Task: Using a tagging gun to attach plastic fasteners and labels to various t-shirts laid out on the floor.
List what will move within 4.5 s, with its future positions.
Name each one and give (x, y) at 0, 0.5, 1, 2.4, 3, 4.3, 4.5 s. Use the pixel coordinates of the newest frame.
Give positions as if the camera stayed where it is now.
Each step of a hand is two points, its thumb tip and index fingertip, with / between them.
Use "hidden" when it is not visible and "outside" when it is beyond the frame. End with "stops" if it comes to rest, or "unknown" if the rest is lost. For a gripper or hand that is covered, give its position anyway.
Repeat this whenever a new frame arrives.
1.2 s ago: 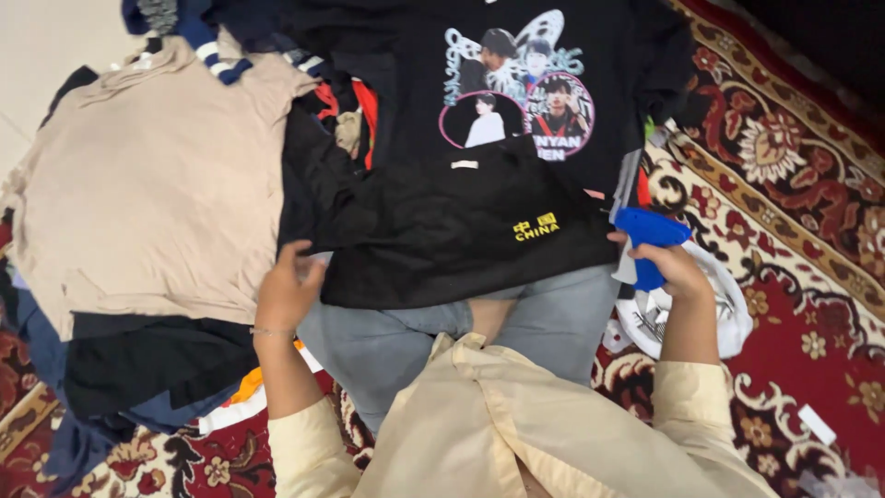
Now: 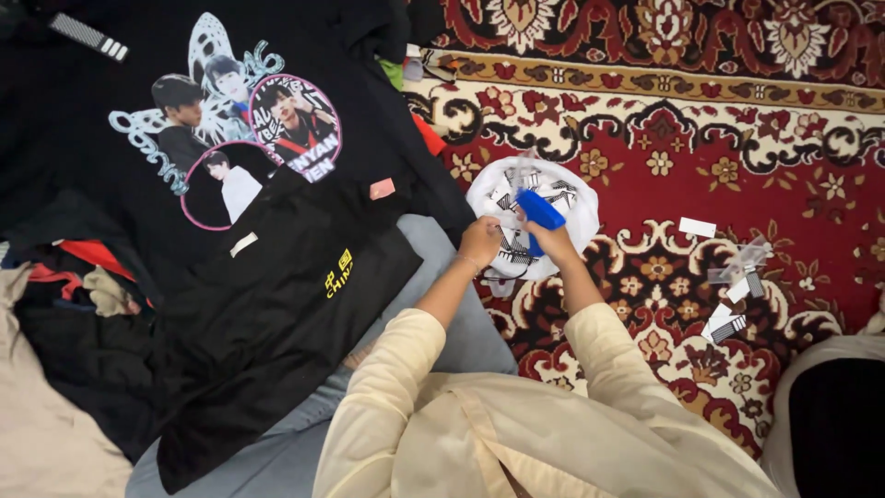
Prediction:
blue tagging gun: (539, 214) (579, 214) (559, 228) (546, 233) (472, 196) (298, 245) (301, 244)
black t-shirt with yellow CHINA print: (277, 315) (277, 315) (277, 315) (277, 315) (277, 315) (329, 284) (338, 279)
black and white striped label: hidden (499, 221) (511, 204) (514, 219) (416, 200) (277, 253) (282, 254)
left hand: (496, 231)/(498, 224) (505, 226)/(496, 220) (497, 200)/(495, 200) (520, 220)/(519, 208) (421, 194)/(418, 178) (228, 278)/(210, 268) (246, 275)/(238, 271)
right hand: (521, 224)/(522, 206) (568, 210)/(551, 191) (556, 224)/(540, 209) (524, 240)/(534, 227) (458, 212)/(459, 190) (275, 269)/(289, 241) (278, 266)/(291, 241)

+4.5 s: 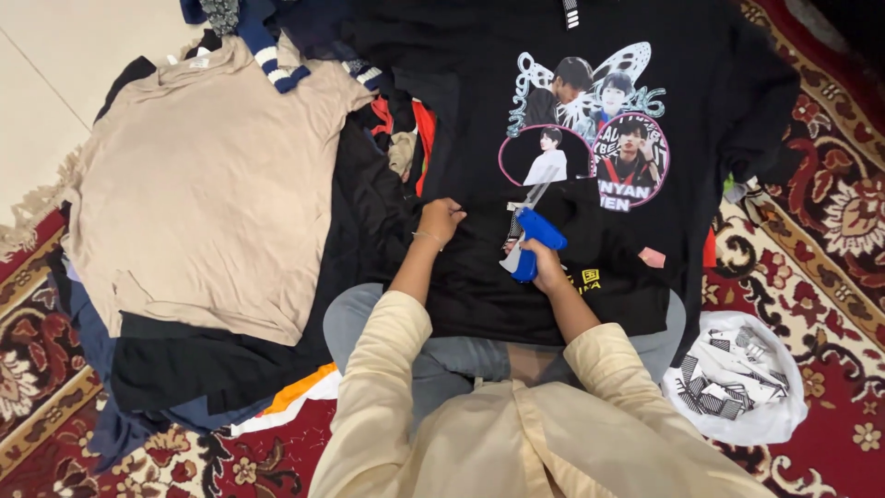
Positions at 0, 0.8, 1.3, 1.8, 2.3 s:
blue tagging gun: (534, 238) (525, 251) stops
black and white striped label: (514, 231) (499, 251) stops
left hand: (463, 216)/(460, 209) (469, 231)/(463, 206) (476, 234)/(476, 220) (467, 221)/(469, 215) (411, 182)/(409, 175)
right hand: (510, 238)/(524, 227) (504, 257)/(507, 234) (501, 258)/(505, 236) (494, 253)/(501, 232) (498, 258)/(507, 241)

